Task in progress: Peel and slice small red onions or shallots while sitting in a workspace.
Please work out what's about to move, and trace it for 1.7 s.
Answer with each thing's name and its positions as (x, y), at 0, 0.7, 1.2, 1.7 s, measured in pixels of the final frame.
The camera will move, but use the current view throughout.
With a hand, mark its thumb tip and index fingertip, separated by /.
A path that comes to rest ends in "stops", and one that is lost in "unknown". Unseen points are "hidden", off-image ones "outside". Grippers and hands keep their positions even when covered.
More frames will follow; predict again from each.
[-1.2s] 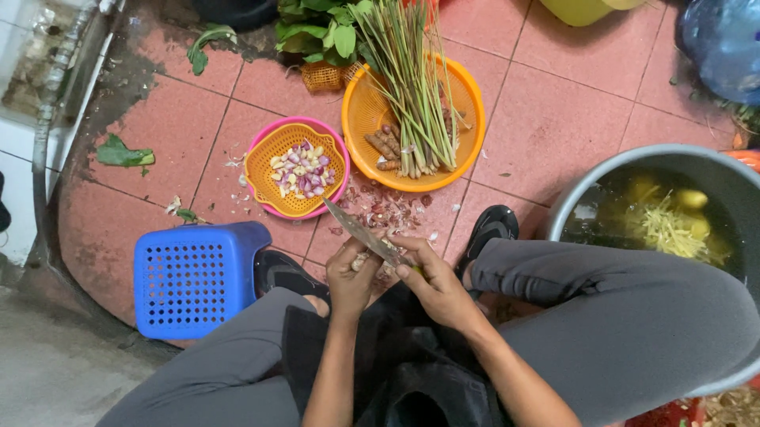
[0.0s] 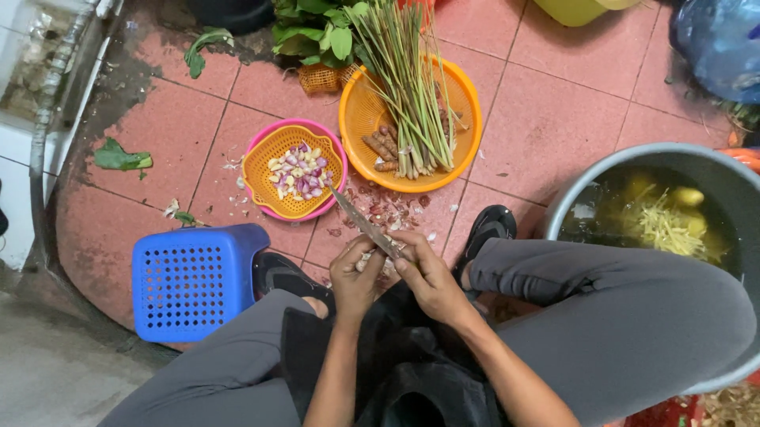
yellow-handled knife: (380, 240) (381, 231) (384, 234) (399, 240)
small pale garlic cloves: (363, 260) (367, 249) (374, 243) (379, 241)
left hand: (385, 250)/(385, 249) (377, 245)/(374, 230) (379, 246)/(377, 234) (381, 242)/(378, 223)
right hand: (396, 261)/(387, 235) (402, 255)/(398, 225) (409, 250)/(385, 236) (413, 244)/(394, 231)

